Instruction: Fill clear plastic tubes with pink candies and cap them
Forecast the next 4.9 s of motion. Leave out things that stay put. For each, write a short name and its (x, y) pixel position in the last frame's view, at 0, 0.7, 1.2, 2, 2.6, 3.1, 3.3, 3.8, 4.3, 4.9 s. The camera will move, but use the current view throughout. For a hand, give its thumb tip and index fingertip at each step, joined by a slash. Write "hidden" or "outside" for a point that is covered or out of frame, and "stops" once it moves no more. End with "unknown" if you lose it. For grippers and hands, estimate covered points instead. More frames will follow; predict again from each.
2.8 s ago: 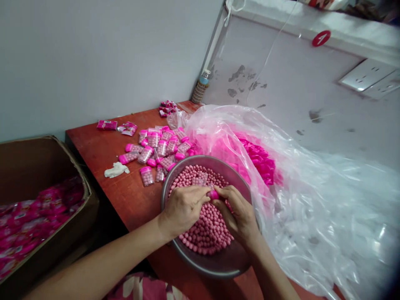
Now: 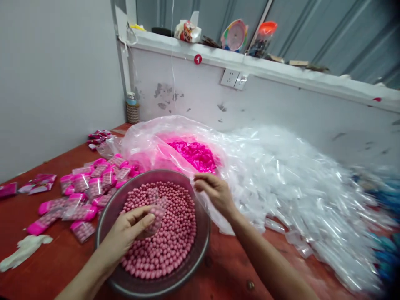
clear tube of pink candies: (154, 219) (154, 213) (147, 216) (143, 218) (139, 220) (144, 224) (143, 223) (138, 217) hidden hidden
pink flip cap: hidden hidden (159, 202) (151, 214) (149, 208) (152, 214) (149, 215) (141, 204) hidden hidden
clear tube of pink candies: hidden hidden hidden hidden hidden hidden hidden hidden (158, 203) (149, 208)
left hand: (154, 215)/(159, 209) (152, 210)/(156, 204) (146, 212)/(154, 205) (142, 219)/(151, 209) (137, 213)/(146, 202) (141, 220)/(149, 206) (142, 220)/(150, 208) (134, 208)/(141, 195) (129, 200)/(134, 187) (150, 213)/(155, 207)
right hand: (196, 182)/(192, 177) (213, 170)/(214, 168) (163, 209)/(160, 197) (152, 219)/(151, 213) (159, 212)/(153, 198) (157, 198)/(153, 200) (151, 211)/(151, 208) (143, 200)/(143, 196) (161, 207)/(167, 201) (156, 211)/(155, 197)

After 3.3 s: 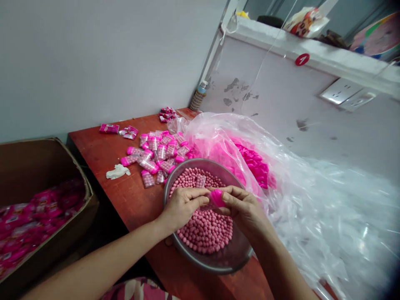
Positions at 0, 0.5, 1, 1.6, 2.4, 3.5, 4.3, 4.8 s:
pink flip cap: (217, 197) (212, 185) hidden hidden hidden hidden hidden hidden
clear tube of pink candies: hidden hidden (205, 189) (214, 191) (211, 195) (218, 195) (203, 182) (207, 186)
pink flip cap: hidden hidden hidden hidden hidden (273, 194) (212, 207) (215, 190)
left hand: (209, 198)/(217, 192) (205, 185)/(210, 177) (202, 176)/(204, 167) (215, 196)/(217, 193) (213, 196)/(212, 191) (217, 196)/(219, 190) (206, 181)/(206, 178) (208, 184)/(208, 182)
right hand: (222, 196)/(219, 193) (218, 183)/(214, 179) (207, 194)/(213, 191) (221, 198)/(219, 185) (246, 213)/(244, 203) (276, 192)/(274, 180) (217, 200)/(215, 201) (211, 196)/(214, 188)

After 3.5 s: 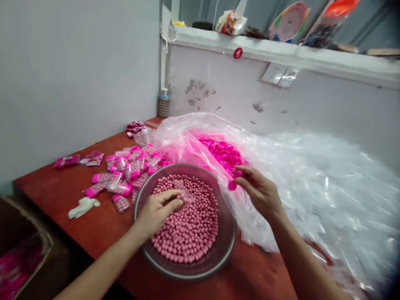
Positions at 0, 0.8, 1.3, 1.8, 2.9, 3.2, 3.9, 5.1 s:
clear tube of pink candies: (184, 198) (166, 190) (169, 194) (171, 193) (173, 201) (174, 204) hidden hidden
pink flip cap: (235, 179) (190, 211) (188, 193) (188, 191) (186, 195) (181, 200) hidden hidden
clear tube of pink candies: hidden hidden hidden hidden hidden (164, 189) (175, 191) (181, 203)
left hand: (183, 200)/(186, 193) (166, 189)/(170, 185) (169, 192)/(172, 188) (172, 195)/(178, 190) (173, 198)/(178, 187) (174, 201)/(181, 194) (144, 150)/(140, 138) (185, 205)/(187, 201)
right hand: (236, 177)/(234, 166) (193, 202)/(193, 203) (184, 200)/(187, 191) (186, 192)/(185, 181) (195, 191)/(192, 185) (182, 195)/(181, 194) (178, 184)/(179, 180) (187, 208)/(188, 201)

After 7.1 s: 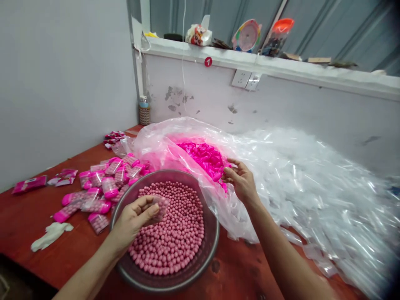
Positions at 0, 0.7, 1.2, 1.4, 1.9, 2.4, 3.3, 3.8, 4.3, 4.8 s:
clear tube of pink candies: (158, 208) (150, 211) (145, 209) (144, 211) (140, 212) (148, 217) (141, 222) (147, 222) (143, 222) (146, 218)
pink flip cap: hidden (165, 200) (150, 203) (149, 206) (145, 206) (156, 209) (152, 207) (150, 205) (144, 206) (147, 202)
left hand: (160, 205)/(162, 200) (151, 210)/(154, 206) (146, 211)/(154, 201) (144, 213)/(152, 203) (142, 212)/(151, 204) (146, 216)/(154, 204) (136, 199)/(145, 195) (150, 211)/(154, 206) (148, 209)/(148, 215) (149, 208)/(150, 207)
right hand: (227, 168)/(227, 161) (166, 205)/(161, 192) (155, 205)/(147, 198) (152, 211)/(142, 202) (154, 212)/(141, 199) (158, 200)/(153, 200) (142, 200)/(138, 195) (155, 197)/(154, 188) (147, 228)/(143, 195) (146, 222)/(143, 195)

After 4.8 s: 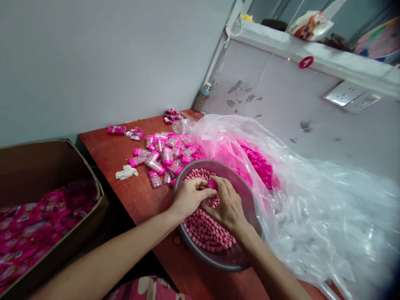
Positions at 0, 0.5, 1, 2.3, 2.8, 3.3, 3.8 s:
clear tube of pink candies: (209, 197) (203, 168) hidden hidden hidden hidden hidden
pink flip cap: (212, 184) (207, 156) hidden hidden hidden hidden hidden
left hand: (216, 190)/(214, 189) (207, 162)/(205, 160) (266, 269)/(279, 253) outside outside outside/(296, 290) outside
right hand: (204, 199)/(210, 177) (227, 232)/(242, 204) (333, 296)/(330, 279) outside outside outside outside

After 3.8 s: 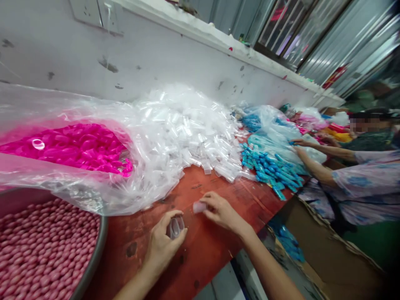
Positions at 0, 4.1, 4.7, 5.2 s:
bunch of empty clear tubes: (176, 227) (175, 241) (174, 234) (169, 241)
left hand: (183, 229)/(182, 214) (172, 227)/(165, 208) (187, 270)/(173, 221) (183, 269)/(167, 214)
right hand: (207, 210)/(199, 202) (167, 266)/(172, 226) (167, 251)/(168, 219) (163, 254)/(164, 225)

